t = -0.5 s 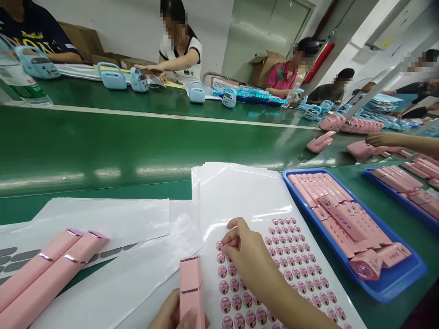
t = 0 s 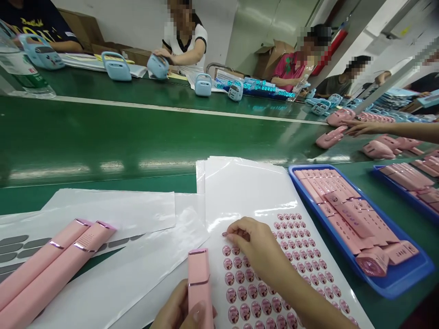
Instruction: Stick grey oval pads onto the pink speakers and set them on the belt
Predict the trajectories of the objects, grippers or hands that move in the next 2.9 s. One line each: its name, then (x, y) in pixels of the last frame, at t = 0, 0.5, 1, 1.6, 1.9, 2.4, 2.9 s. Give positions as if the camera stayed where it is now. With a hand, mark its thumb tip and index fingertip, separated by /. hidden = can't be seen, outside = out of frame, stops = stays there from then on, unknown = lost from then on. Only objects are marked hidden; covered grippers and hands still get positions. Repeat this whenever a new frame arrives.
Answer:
pink toy microphone: hidden hidden (166, 316) outside outside outside outside
round pink sticker: (226, 234) (229, 257) (208, 310) (219, 324) (231, 298) (206, 313) (203, 318)
right hand: (229, 234)/(225, 240) (228, 280)/(234, 300) (219, 298)/(217, 306) (221, 308)/(241, 288) (234, 283)/(252, 269) (214, 295)/(238, 281) (214, 299)/(237, 283)

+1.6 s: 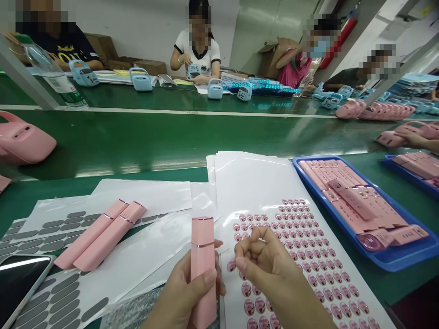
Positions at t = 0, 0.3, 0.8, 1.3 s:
pink toy microphone: (204, 271) (215, 280) (216, 285) (216, 285)
round pink sticker: (232, 264) (240, 250) (222, 258) (220, 260)
left hand: (218, 264)/(219, 248) (217, 259)/(229, 259) (211, 261)/(228, 284) (211, 262)/(229, 288)
right hand: (233, 251)/(248, 245) (242, 237)/(258, 233) (228, 246)/(246, 239) (228, 248)/(245, 240)

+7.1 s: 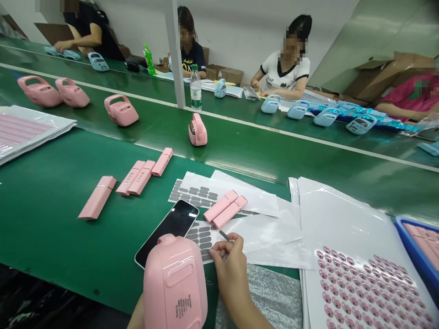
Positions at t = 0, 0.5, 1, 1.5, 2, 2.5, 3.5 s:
pink speaker with handle: hidden hidden hidden (221, 288) (219, 288) (206, 278) (205, 272)
grey oval pad: (206, 251) (231, 286) (238, 291) (238, 289) (237, 281) (209, 248) (209, 246)
grey oval pad: (225, 236) (269, 244) (276, 250) (274, 251) (273, 251) (242, 283) (225, 301)
right hand: (216, 250)/(226, 237) (242, 267)/(266, 247) (252, 273)/(273, 253) (251, 271)/(272, 254) (250, 265)/(271, 254) (247, 275)/(245, 272) (227, 283)/(231, 298)

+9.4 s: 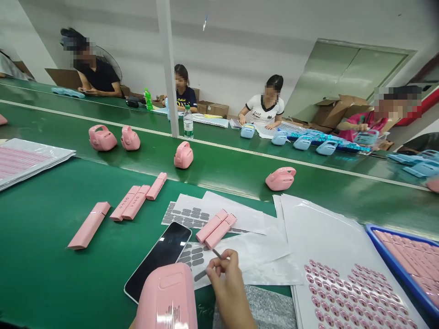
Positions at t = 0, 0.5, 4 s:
grey oval pad: (200, 275) (227, 299) hidden
grey oval pad: (217, 254) (254, 255) hidden
right hand: (213, 265)/(222, 258) (238, 279)/(257, 263) unknown

